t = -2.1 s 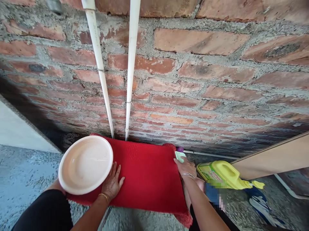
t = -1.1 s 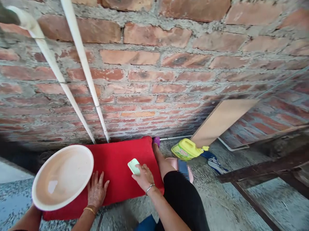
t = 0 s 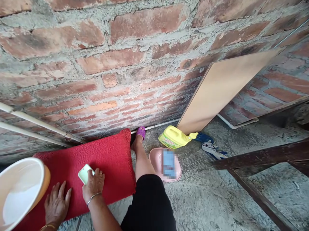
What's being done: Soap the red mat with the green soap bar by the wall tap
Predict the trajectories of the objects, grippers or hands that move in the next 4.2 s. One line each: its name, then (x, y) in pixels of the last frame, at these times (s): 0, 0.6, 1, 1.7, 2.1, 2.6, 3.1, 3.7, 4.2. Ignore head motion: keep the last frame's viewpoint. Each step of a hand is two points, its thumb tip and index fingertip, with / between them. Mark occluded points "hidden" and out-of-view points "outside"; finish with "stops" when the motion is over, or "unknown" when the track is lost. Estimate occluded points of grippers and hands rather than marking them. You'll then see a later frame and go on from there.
green soap bar: (86, 174) (86, 174) (85, 174) (88, 174) (89, 172) (72, 167) (81, 158) (97, 157) (113, 162)
left hand: (68, 190)/(63, 182) (68, 190)/(63, 182) (67, 191)/(63, 182) (69, 189)/(66, 181) (67, 191)/(68, 180) (67, 195)/(71, 181) (62, 203)/(67, 187) (70, 206)/(66, 184) (67, 207)/(66, 184)
right hand: (86, 185)/(88, 173) (86, 184)/(88, 172) (86, 183)/(87, 173) (89, 184)/(88, 173) (89, 182)/(90, 171) (71, 176)/(74, 167) (76, 168)/(80, 159) (95, 166)/(99, 157) (110, 171)/(112, 162)

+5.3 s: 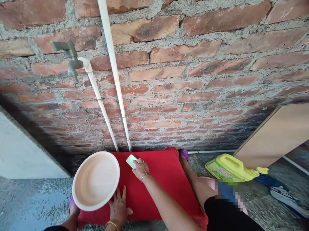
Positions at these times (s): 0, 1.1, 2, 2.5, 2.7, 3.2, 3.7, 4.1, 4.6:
green soap bar: (132, 162) (156, 166) (198, 177) (128, 189) (133, 190) (122, 189) (124, 200) (153, 196) (165, 202)
left hand: (129, 209)/(123, 187) (124, 209)/(124, 187) (125, 208)/(124, 187) (119, 213)/(116, 198) (115, 212)/(110, 205) (115, 225)/(111, 204) (114, 225)/(110, 205) stops
right hand: (134, 170)/(134, 163) (154, 174)/(155, 168) (191, 181)/(195, 178) (130, 202)/(127, 191) (138, 204)/(135, 193) (122, 198)/(122, 189) (127, 214)/(127, 202) (150, 206)/(153, 198) (163, 212)/(165, 204)

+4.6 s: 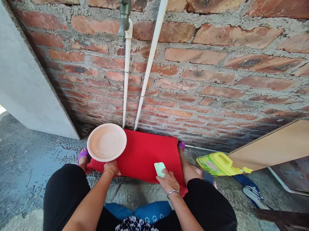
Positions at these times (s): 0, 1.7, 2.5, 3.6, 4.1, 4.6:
green soap bar: (160, 170) (164, 176) (157, 172) (166, 163) (148, 160) (137, 158)
right hand: (158, 176)/(160, 172) (170, 183)/(164, 174) (166, 180)/(160, 173) (169, 164)/(163, 160) (157, 165)/(153, 159) (139, 166)/(138, 159)

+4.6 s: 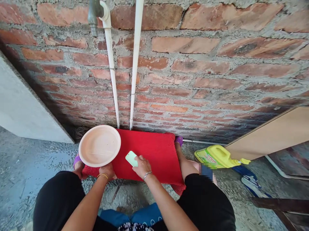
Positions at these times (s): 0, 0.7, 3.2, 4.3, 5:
green soap bar: (132, 159) (145, 163) (172, 173) (133, 166) (141, 169)
right hand: (135, 168)/(134, 160) (146, 172)/(148, 165) (166, 176)/(170, 178) (132, 175)/(136, 172) (139, 177)/(143, 176)

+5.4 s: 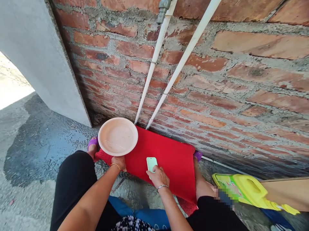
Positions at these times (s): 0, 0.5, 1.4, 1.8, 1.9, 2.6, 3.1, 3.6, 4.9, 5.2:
green soap bar: (152, 165) (149, 158) (180, 169) (171, 168) (184, 174) (176, 173) (183, 177) (186, 179) (182, 168) (153, 157)
right hand: (147, 170)/(150, 170) (146, 164)/(149, 163) (172, 172)/(175, 173) (167, 174)/(170, 172) (176, 175)/(179, 175) (170, 177)/(174, 176) (175, 180)/(178, 180) (179, 183)/(182, 182) (175, 170)/(179, 169) (152, 164)/(155, 159)

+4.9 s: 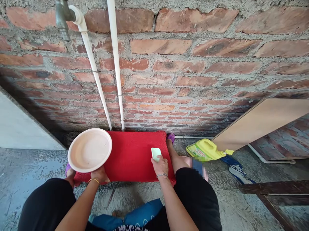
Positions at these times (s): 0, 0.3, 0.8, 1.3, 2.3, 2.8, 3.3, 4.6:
green soap bar: (156, 155) (131, 155) (125, 155) (146, 152) (121, 152) (135, 146) (155, 145) (146, 136)
right hand: (151, 159)/(155, 157) (131, 162)/(133, 157) (125, 162)/(127, 157) (142, 156)/(145, 154) (122, 158)/(123, 153) (134, 151)/(137, 148) (149, 148)/(153, 146) (144, 141)/(146, 138)

